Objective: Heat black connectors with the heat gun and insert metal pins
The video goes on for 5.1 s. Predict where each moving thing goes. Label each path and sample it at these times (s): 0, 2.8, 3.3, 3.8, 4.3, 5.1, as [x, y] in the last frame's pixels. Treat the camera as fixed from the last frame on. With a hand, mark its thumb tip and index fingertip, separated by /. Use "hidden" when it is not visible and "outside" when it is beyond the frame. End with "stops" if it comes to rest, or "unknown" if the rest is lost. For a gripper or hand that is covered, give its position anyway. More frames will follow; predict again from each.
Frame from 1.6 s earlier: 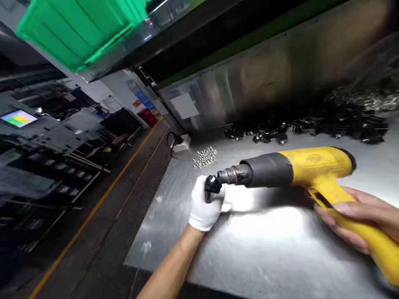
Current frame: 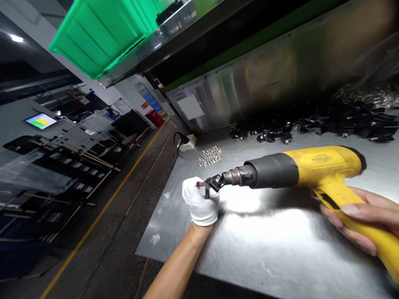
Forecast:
yellow heat gun: [321, 169] hidden [177, 184] stops
black plastic connector: [216, 183] [171, 279] [267, 186] [262, 192] [265, 200] [278, 207]
red and black handled cutters: [205, 189] outside [247, 193] [249, 186] [250, 190] [259, 196]
metal hex key: hidden outside [396, 223] [386, 175] [360, 189] [350, 198]
small metal pin insert: [218, 178] [173, 265] [271, 181] [268, 189] [269, 197] [284, 206]
left hand: [211, 185]/[202, 184] outside/[187, 280] [258, 201]/[250, 196] [257, 191]/[254, 188] [258, 196]/[255, 192] [266, 202]/[260, 196]

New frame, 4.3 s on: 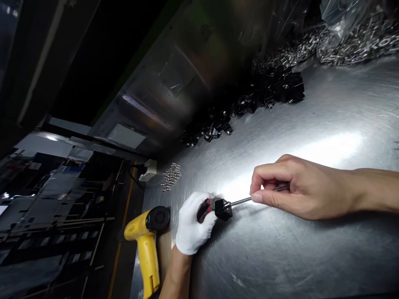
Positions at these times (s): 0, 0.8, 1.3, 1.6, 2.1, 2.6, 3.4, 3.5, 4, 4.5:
black plastic connector: [224, 209] [240, 209] [240, 201] [241, 197] [243, 195] [243, 194] [254, 219] [255, 220] [254, 219] [255, 226]
red and black handled cutters: [207, 207] [219, 208] [222, 202] [222, 201] [225, 203] [227, 204] [230, 213] stops
metal hex key: [262, 195] [267, 198] [274, 188] [275, 185] [277, 188] [275, 192] [287, 203] [288, 204] [288, 212] [285, 216]
small metal pin insert: [228, 204] [245, 205] hidden hidden hidden hidden [261, 213] [262, 214] [261, 214] [261, 223]
left hand: [216, 210]/[214, 205] [226, 211]/[221, 205] [226, 207]/[220, 202] [227, 206]/[219, 205] [230, 206]/[221, 211] [232, 208]/[223, 213] [233, 219]/[228, 208] [234, 220]/[228, 208] [234, 219]/[229, 204] [237, 223]/[229, 203]
right hand: [256, 201]/[259, 205] [265, 204]/[264, 205] [265, 194]/[263, 198] [264, 191]/[264, 196] [266, 188]/[265, 196] [268, 190]/[270, 198] [284, 207]/[285, 215] [286, 208]/[288, 216] [284, 212]/[290, 218] [283, 221]/[288, 226]

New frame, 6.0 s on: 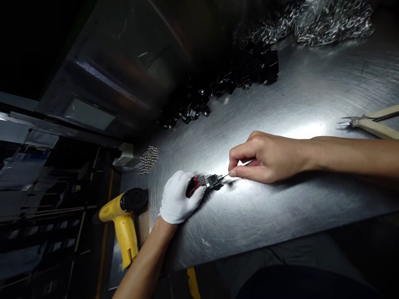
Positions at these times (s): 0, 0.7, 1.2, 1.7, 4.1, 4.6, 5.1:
red and black handled cutters: [196, 183] [198, 183] [195, 182] [192, 183] hidden [312, 185] [214, 202]
metal hex key: [240, 168] [239, 166] [239, 166] [232, 160] hidden [228, 145] [226, 164]
small metal pin insert: [220, 178] [222, 179] [218, 178] [218, 166] hidden [222, 147] [221, 171]
right hand: [237, 173]/[235, 176] [238, 171]/[236, 175] [237, 173]/[235, 176] [226, 170]/[231, 171] unknown

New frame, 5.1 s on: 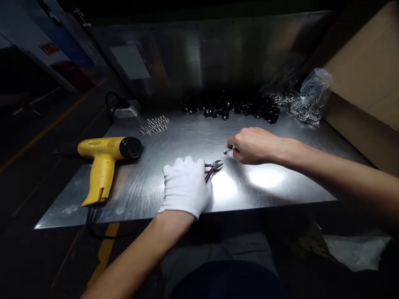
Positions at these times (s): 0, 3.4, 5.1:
red and black handled cutters: [212, 169] [220, 147] [194, 210]
cream handled pliers: [308, 159] [308, 159] [227, 187]
small metal pin insert: [226, 152] [228, 150] [194, 190]
left hand: [210, 173]/[200, 171] [223, 152]/[207, 149] [193, 210]/[208, 221]
right hand: [238, 149]/[233, 149] [241, 152]/[242, 159] [212, 186]/[222, 196]

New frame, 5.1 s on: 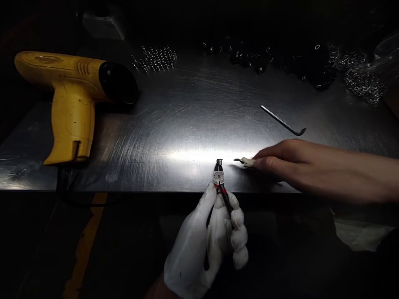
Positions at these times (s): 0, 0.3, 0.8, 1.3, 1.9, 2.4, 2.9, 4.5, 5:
cream handled pliers: [251, 163] [243, 161] [240, 159] [241, 158] [239, 158] [240, 158] [238, 159] hidden [239, 161]
left hand: [218, 186]/[240, 202] [219, 188]/[241, 202] [222, 191]/[241, 203] [221, 189]/[241, 202] [222, 189]/[242, 204] [222, 190]/[242, 204] [223, 188]/[242, 204] [219, 185]/[241, 205] [215, 184]/[244, 211]
right hand: [258, 158]/[257, 173] [244, 156]/[258, 177] [239, 158]/[257, 177] [243, 158]/[256, 167] [240, 161]/[252, 173] [240, 156]/[260, 172] [231, 158]/[267, 177] unknown

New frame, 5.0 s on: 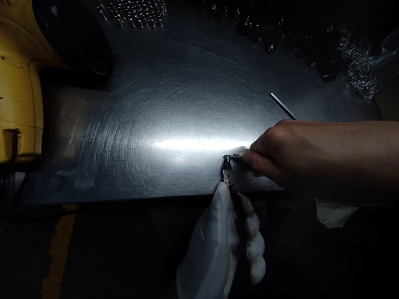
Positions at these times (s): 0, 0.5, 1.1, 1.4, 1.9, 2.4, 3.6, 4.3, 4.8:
left hand: [224, 184]/[257, 212] [232, 184]/[255, 209] [225, 186]/[251, 208] [223, 186]/[250, 204] [222, 189]/[247, 205] [217, 189]/[244, 203] [215, 190]/[237, 206] [219, 189]/[241, 204] [226, 193]/[243, 206]
right hand: [249, 159]/[273, 174] [245, 164]/[280, 179] [245, 160]/[274, 178] [238, 159]/[266, 170] [250, 161]/[257, 162] [247, 166]/[244, 153] [248, 165]/[242, 151] [247, 167]/[240, 143] [247, 167]/[241, 144]

